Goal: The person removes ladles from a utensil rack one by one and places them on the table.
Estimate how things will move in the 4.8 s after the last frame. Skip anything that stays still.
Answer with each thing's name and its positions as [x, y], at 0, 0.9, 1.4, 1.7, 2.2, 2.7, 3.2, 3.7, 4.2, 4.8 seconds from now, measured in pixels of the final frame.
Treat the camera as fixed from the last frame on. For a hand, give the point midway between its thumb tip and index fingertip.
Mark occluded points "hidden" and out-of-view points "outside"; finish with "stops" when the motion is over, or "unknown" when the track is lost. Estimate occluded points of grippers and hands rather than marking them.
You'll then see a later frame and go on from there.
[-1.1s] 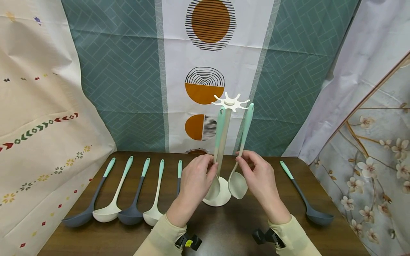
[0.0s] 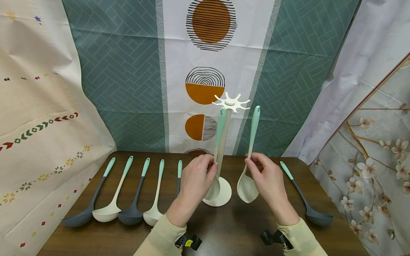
cream ladle with mint handle: [250, 155] [254, 162] [259, 168] [261, 170] [267, 176] [276, 183] [280, 187] [282, 190] [284, 192] [285, 193]
right hand: [245, 160] [251, 166] [257, 170] [259, 172] [265, 176] [273, 183] [277, 188] [280, 192] [283, 194] [286, 196]

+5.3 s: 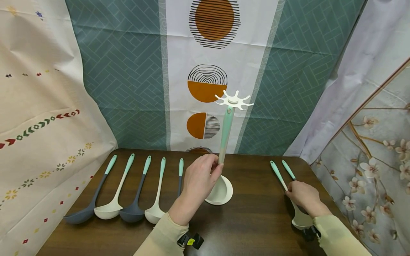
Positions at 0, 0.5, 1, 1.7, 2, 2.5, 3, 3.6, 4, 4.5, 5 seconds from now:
cream ladle with mint handle: [222, 152] [222, 152] [222, 152] [222, 152] [222, 152] [222, 152] [222, 152] [222, 152] [225, 154] [226, 154] [233, 154]
right hand: [286, 196] [286, 195] [287, 195] [276, 180] [263, 174] [248, 163] [239, 155] [230, 152] [225, 150] [226, 152] [232, 152]

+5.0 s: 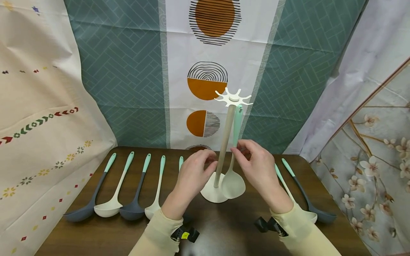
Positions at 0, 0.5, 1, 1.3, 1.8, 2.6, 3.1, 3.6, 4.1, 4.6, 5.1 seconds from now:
cream ladle with mint handle: [234, 152] [238, 153] [240, 152] [241, 152] [239, 153] [240, 152] [245, 153] [250, 158] [258, 165] [262, 173] [265, 180]
left hand: [215, 161] [217, 157] stops
right hand: [232, 150] [237, 149] [238, 149] [239, 149] [237, 149] [239, 148] [242, 149] [248, 153] [255, 159] [258, 165] [261, 173]

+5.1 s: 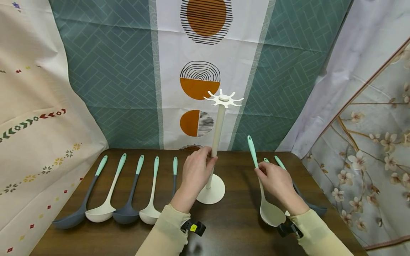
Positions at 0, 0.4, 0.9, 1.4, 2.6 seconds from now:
cream ladle with mint handle: [259, 178] [263, 184] [265, 188] [268, 191] [267, 192]
right hand: [255, 171] [257, 176] [261, 181] [264, 184] [263, 188]

